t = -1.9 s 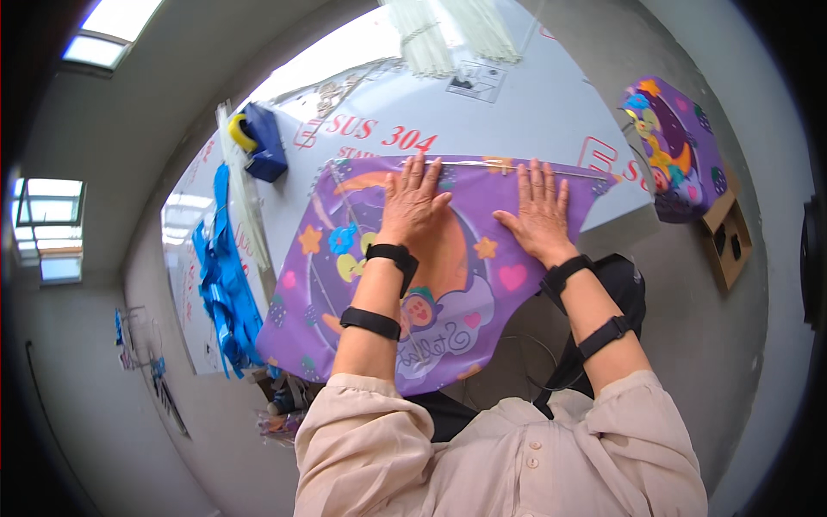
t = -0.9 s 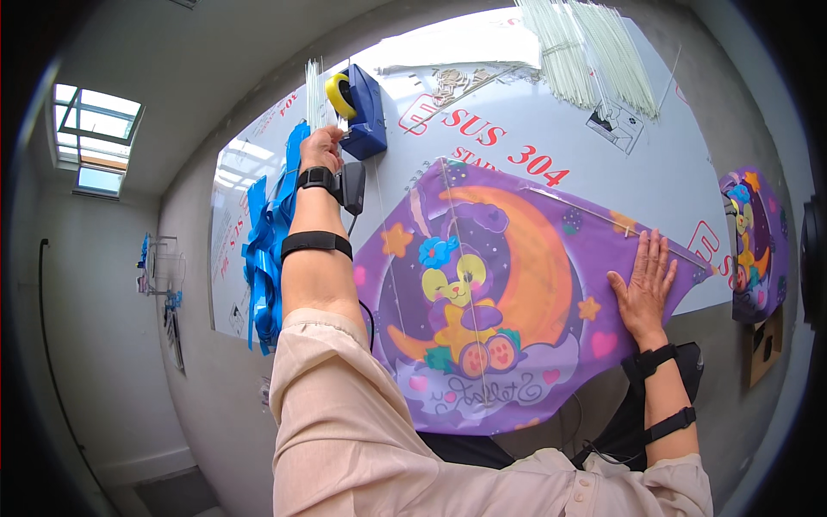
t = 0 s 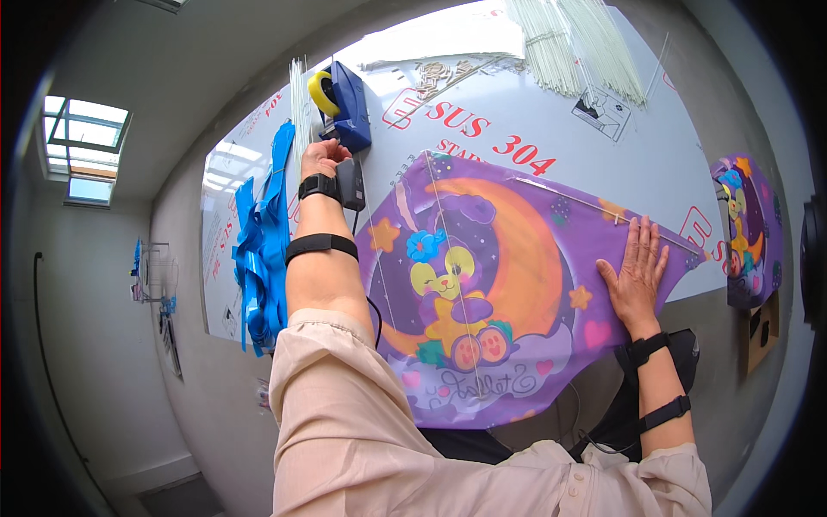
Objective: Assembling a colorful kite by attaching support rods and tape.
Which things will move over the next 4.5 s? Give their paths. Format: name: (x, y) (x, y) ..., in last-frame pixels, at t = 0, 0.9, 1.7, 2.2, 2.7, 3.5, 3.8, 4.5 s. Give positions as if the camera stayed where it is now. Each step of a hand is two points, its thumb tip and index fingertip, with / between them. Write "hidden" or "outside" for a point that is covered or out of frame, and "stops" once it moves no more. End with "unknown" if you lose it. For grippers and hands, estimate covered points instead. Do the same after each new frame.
left hand: (330, 140)/(335, 140) (604, 203)/(601, 207) (598, 207)/(594, 210) (610, 214)/(586, 209) (348, 144)/(350, 145) (321, 119)/(318, 123) (326, 131)/(323, 138) (347, 135)/(345, 141)

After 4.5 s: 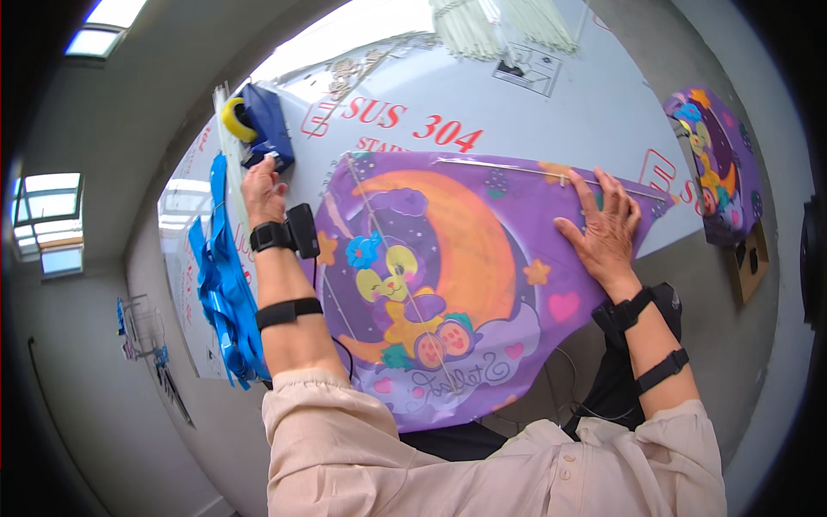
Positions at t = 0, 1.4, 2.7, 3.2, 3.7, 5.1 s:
purple cartoon kite sail: (433, 284) (433, 284) (433, 284) (430, 279) (446, 284) (555, 244)
thin white support rod: (321, 288) (321, 288) (321, 288) (321, 288) (321, 288) (424, 255)
left hand: (271, 155)/(270, 161) (536, 171)/(525, 176) (543, 175)/(522, 175) (514, 221)/(499, 213) (414, 339)/(396, 322) (490, 248)/(492, 240)
right hand: (559, 223)/(575, 177) (552, 218)/(572, 174) (552, 219)/(572, 175) (566, 185)/(579, 154) (610, 175)/(611, 170) (546, 226)/(546, 197)

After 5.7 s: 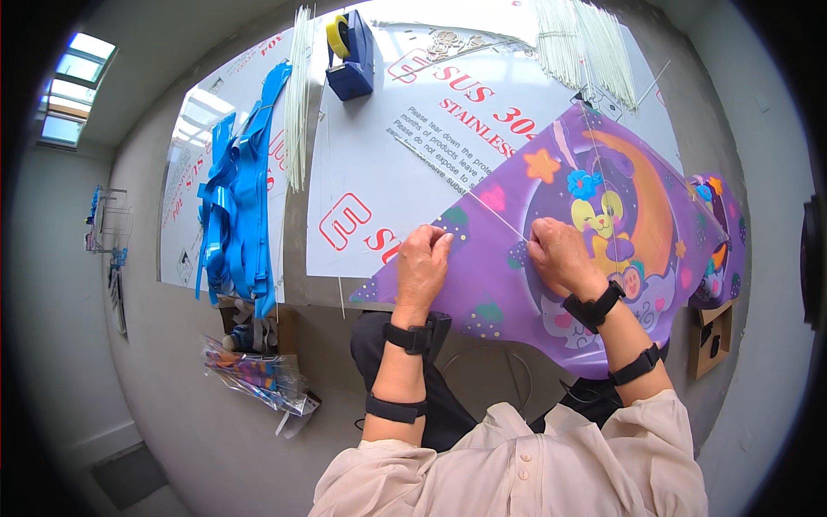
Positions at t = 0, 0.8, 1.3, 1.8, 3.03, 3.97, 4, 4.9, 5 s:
thin white support rod: (460, 186) hidden hidden (622, 139) (572, 348) (486, 438) stops
left hand: (445, 235)/(441, 234) (306, 218)/(298, 222) (388, 123)/(381, 127) (421, 51)/(415, 53) (522, 435)/(519, 443) (479, 446)/(497, 439) (480, 444)/(497, 438) stops
right hand: (535, 242)/(541, 240) (642, 98)/(650, 105) (647, 98)/(654, 101) (624, 156)/(623, 150) (537, 447)/(529, 441) (626, 371)/(618, 368) (626, 371)/(619, 368) (627, 357)/(623, 352) (626, 358)/(621, 353)

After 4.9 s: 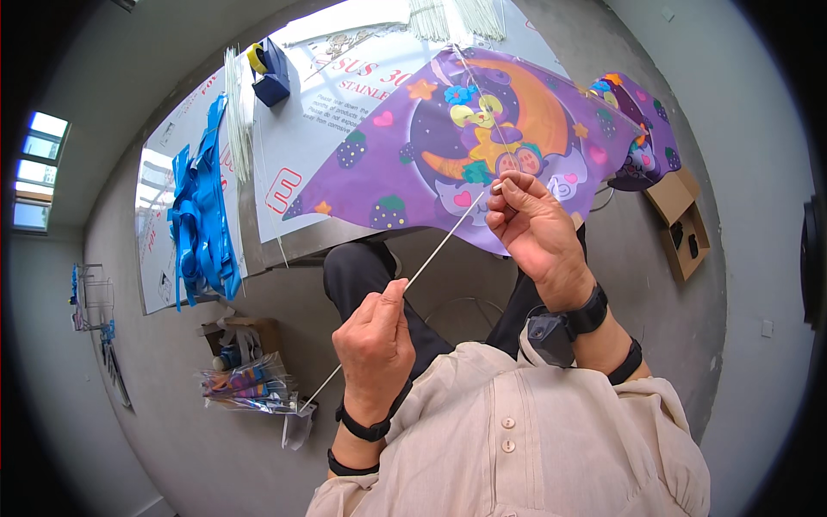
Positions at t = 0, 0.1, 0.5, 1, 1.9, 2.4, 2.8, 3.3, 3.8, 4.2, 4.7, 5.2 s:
thin white support rod: (402, 292) (402, 293) (403, 293) (400, 294) (389, 310) stops
small white rod connector: (496, 184) (495, 186) (492, 191) (488, 193) (482, 190) (484, 187) (483, 187) (484, 188) (483, 190) (479, 205) (469, 199) (469, 194)
right hand: (513, 181)/(507, 180) (511, 182)/(505, 181) (506, 185)/(503, 185) (496, 193)/(496, 186) (486, 196)/(486, 186) (492, 191)/(481, 183) (493, 191)/(479, 182) (493, 190)/(481, 182) (487, 193)/(482, 186) (482, 205)/(478, 204) (472, 201)/(462, 197) (474, 196)/(466, 192)

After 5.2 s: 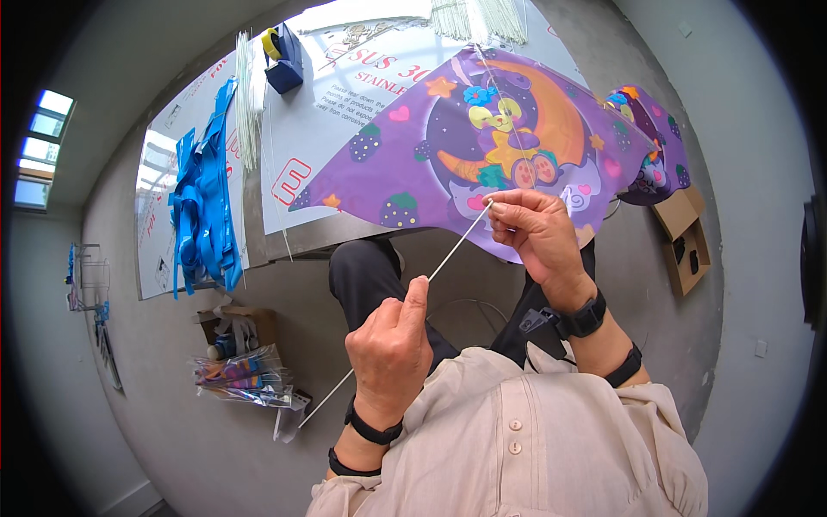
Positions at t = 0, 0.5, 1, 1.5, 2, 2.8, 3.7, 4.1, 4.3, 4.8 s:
thin white support rod: (401, 311) (401, 311) (400, 311) (390, 322) (395, 310) (392, 256) (370, 140) (361, 139) (372, 145) (366, 141)
small white rod connector: (491, 202) (492, 201) (492, 202) (491, 203) (495, 200) (463, 177) (395, 124) (382, 128) (396, 124) (393, 123)
left hand: (406, 311)/(421, 277) (406, 311)/(421, 277) (407, 310)/(420, 276) (407, 307)/(422, 278) (409, 301)/(422, 275) (406, 238)/(405, 238) (319, 189)/(318, 188) (303, 185)/(303, 181) (278, 204)/(280, 198) (303, 202)/(301, 201)

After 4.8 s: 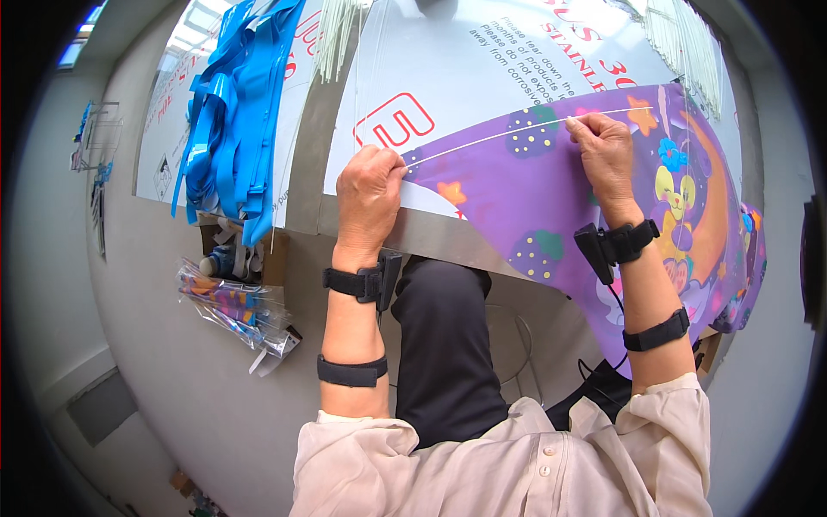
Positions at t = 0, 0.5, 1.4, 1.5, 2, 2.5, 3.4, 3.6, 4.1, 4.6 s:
small white rod connector: (569, 120) (539, 120) (536, 122) (535, 120) (541, 120) (541, 118) (531, 118) (532, 119) (536, 121) (526, 120)
right hand: (568, 118)/(570, 128) (541, 121)/(552, 133) (546, 131)/(559, 118) (547, 136)/(559, 110) (553, 144)/(561, 109) (549, 146)/(560, 109) (534, 147)/(549, 109) (536, 148)/(550, 111) (541, 149)/(554, 113) (536, 155)/(533, 117)

